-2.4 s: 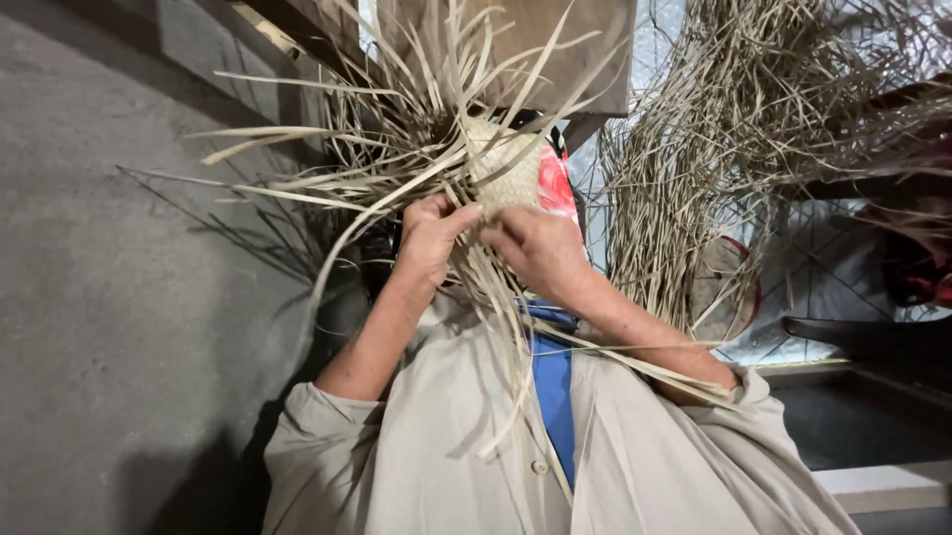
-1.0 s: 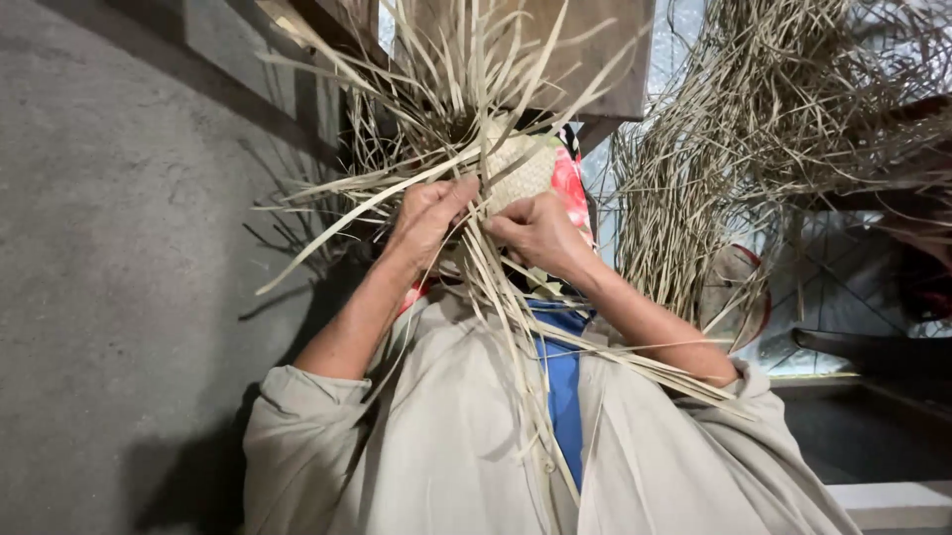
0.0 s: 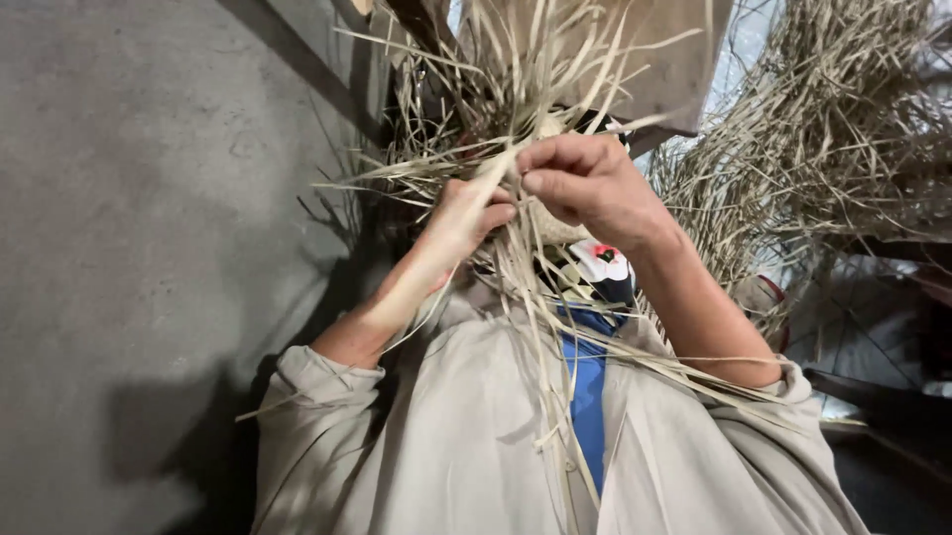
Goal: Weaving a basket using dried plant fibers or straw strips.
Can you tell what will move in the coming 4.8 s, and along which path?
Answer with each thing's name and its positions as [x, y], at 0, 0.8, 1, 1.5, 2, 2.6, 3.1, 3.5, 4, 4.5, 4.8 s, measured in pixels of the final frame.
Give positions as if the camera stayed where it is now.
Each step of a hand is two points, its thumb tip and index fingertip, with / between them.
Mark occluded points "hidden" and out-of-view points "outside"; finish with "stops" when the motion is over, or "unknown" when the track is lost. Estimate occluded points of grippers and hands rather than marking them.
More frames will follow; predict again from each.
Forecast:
partly woven straw basket: [543, 196] [554, 182] [554, 183] [564, 186] [567, 187] [561, 186] [565, 189] [566, 191] [569, 192] [558, 189] [551, 184]
left hand: [517, 216]/[521, 206] [513, 204]/[511, 203] [518, 205]/[523, 200] [519, 211]/[523, 216] [526, 212]/[530, 209] [519, 206]/[512, 222] [519, 210]/[522, 213] [526, 213]/[520, 222] [528, 217]/[523, 221] [534, 216]/[523, 225] [520, 207]/[502, 233]
right hand: [520, 182]/[508, 167] [510, 190]/[505, 185] [511, 186]/[510, 190] [541, 242]/[548, 237] [536, 236]/[538, 238] [537, 225]/[531, 192] [526, 244]/[531, 237] [559, 240]/[558, 248] [566, 235]/[555, 225] [551, 229]/[551, 223] [524, 213]/[529, 200]

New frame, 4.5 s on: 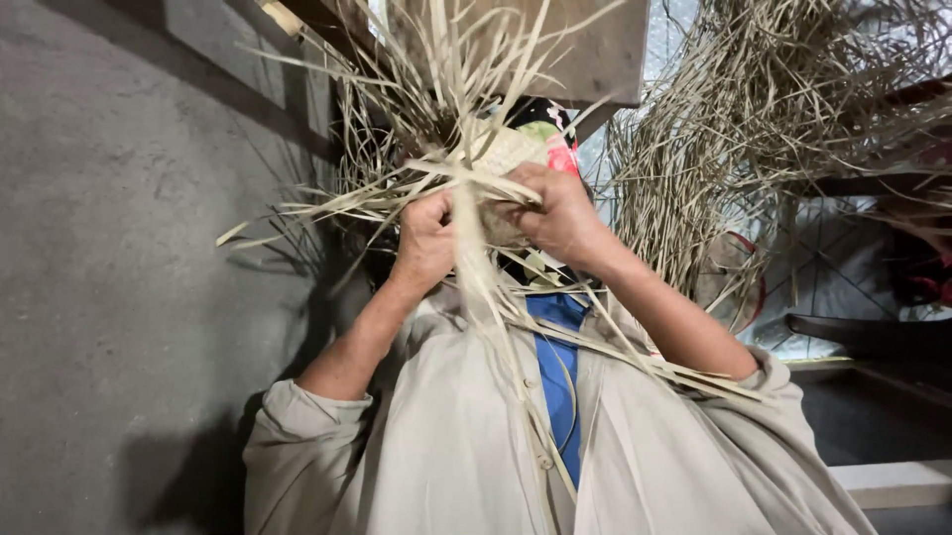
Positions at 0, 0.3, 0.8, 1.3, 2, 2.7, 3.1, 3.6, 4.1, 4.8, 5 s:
left hand: [486, 212]/[475, 222] [469, 205]/[455, 234] [465, 207]/[469, 225] [500, 199]/[505, 203] [445, 168]/[443, 197] [494, 195]/[474, 228] [491, 202]/[483, 198] [464, 191]/[466, 194] [468, 181]/[463, 203] [468, 217]/[465, 207] [475, 223]/[476, 214]
right hand: [503, 223]/[502, 217] [476, 210]/[479, 196] [486, 246]/[503, 246] [583, 210]/[548, 225] [482, 242]/[489, 258] [491, 242]/[505, 254] [494, 211]/[480, 198] [476, 204]/[481, 197] [505, 205]/[492, 195] [482, 229]/[488, 224] [450, 210]/[455, 213]

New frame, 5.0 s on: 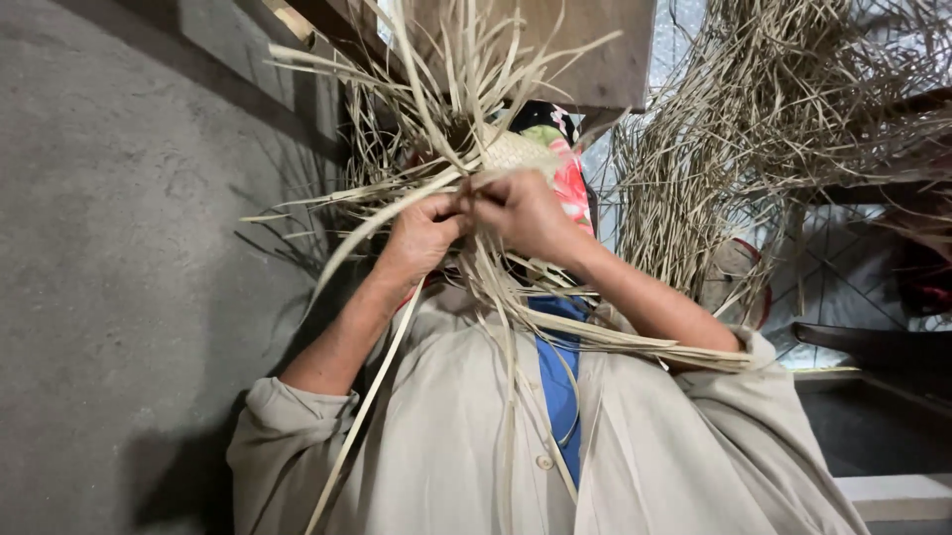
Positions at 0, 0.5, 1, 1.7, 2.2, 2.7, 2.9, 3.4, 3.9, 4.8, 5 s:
left hand: [479, 223]/[480, 214] [474, 234]/[481, 222] [481, 211]/[483, 206] [482, 212]/[486, 212] [485, 218]/[488, 214] [471, 216]/[470, 225] [472, 220]/[478, 222] [481, 208]/[483, 221] [483, 219]/[482, 230] [480, 205]/[489, 195] [455, 140]/[450, 148]
right hand: [455, 210]/[459, 213] [473, 207]/[469, 209] [479, 187]/[473, 186] [507, 241]/[500, 250] [505, 226]/[486, 214] [479, 204]/[474, 198] [477, 209]/[479, 202] [505, 238]/[508, 242] [508, 226]/[496, 217] [480, 258]/[488, 264] [484, 252]/[493, 258]

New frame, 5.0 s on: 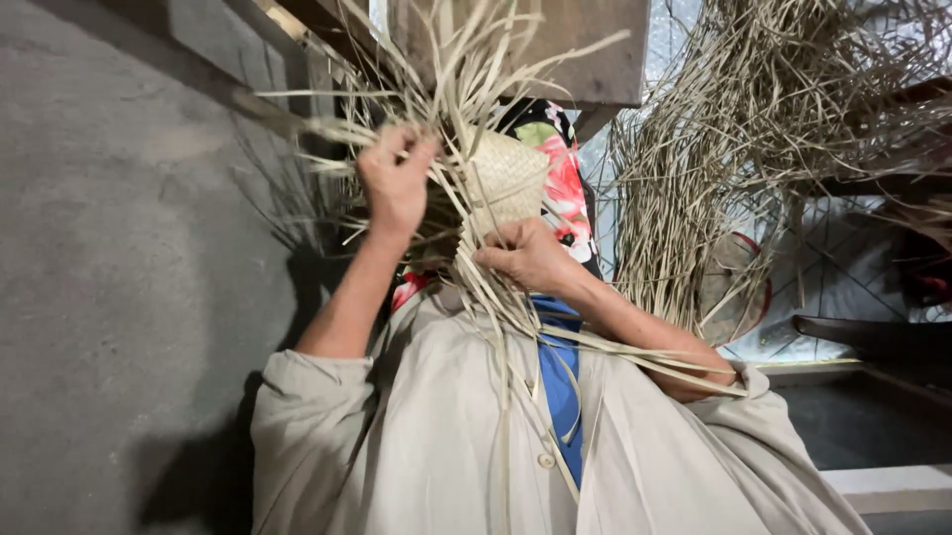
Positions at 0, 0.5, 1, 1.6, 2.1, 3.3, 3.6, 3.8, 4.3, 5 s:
partly woven straw basket: [503, 184] [514, 182] [513, 185] [524, 191] [502, 185] [511, 187] [512, 187] [512, 188] [505, 191] [508, 184]
left hand: [447, 140]/[442, 148] [454, 245]/[427, 244] [487, 199]/[479, 204] [490, 202]/[483, 213] [465, 209]/[461, 211] [479, 198]/[484, 206] [480, 204]/[484, 201] [476, 205]/[480, 200] [473, 208]/[478, 211] [477, 202]/[476, 202]
right hand: [479, 251]/[488, 257] [478, 245]/[491, 255] [532, 208]/[572, 165] [499, 239]/[491, 228] [480, 248]/[477, 235] [472, 234]/[473, 228] [497, 232]/[493, 243] [492, 230]/[490, 230] [491, 197]/[486, 178] [549, 262]/[519, 285]

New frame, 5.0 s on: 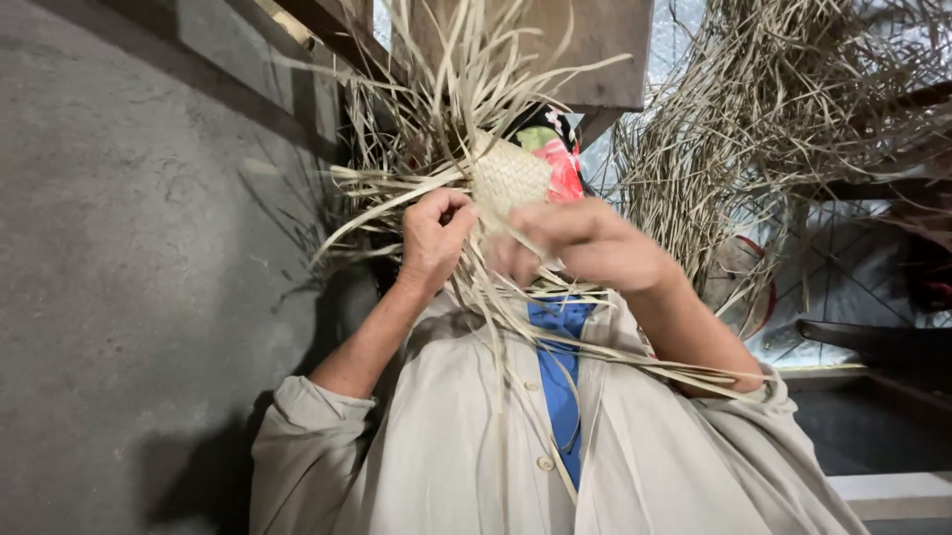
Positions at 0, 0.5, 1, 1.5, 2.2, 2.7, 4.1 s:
left hand: [477, 206]/[476, 205] [488, 206]/[479, 197] [475, 199]/[475, 199] [474, 188]/[473, 203] [461, 213]/[465, 206] [461, 218]/[472, 210] [480, 199]/[476, 192]
right hand: [547, 263]/[518, 286] [480, 215]/[467, 192] [481, 207]/[483, 194] [552, 210]/[502, 183] [493, 248]/[500, 213] [460, 207]/[467, 194] [488, 196]/[478, 188]

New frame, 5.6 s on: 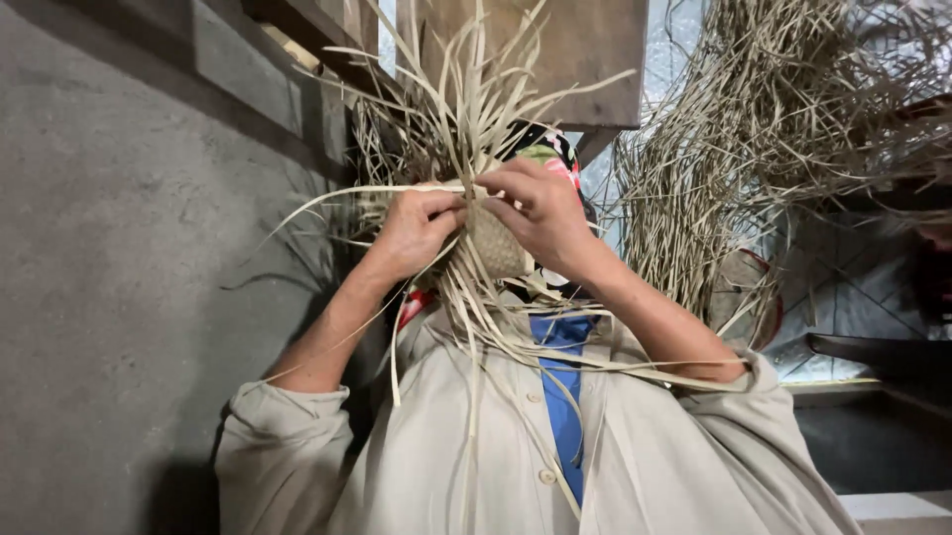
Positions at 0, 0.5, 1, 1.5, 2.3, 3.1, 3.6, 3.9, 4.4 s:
partly woven straw basket: [503, 217] [504, 216] [497, 209] [493, 206] [466, 189] [501, 192] [493, 195] [499, 199] [493, 205]
left hand: [474, 211]/[477, 213] [461, 215]/[467, 212] [456, 205]/[461, 207] [448, 201]/[453, 204] [430, 220]/[403, 162] [461, 225]/[447, 179] [471, 140]/[418, 96] [417, 79]/[409, 38] [373, 141]/[384, 144]
right hand: [484, 197]/[477, 180] [480, 200]/[473, 182] [510, 244]/[498, 236] [541, 299]/[526, 264] [470, 190]/[479, 127] [525, 176]/[549, 142] [509, 202]/[520, 141] [523, 207]/[523, 161] [517, 192]/[532, 167]

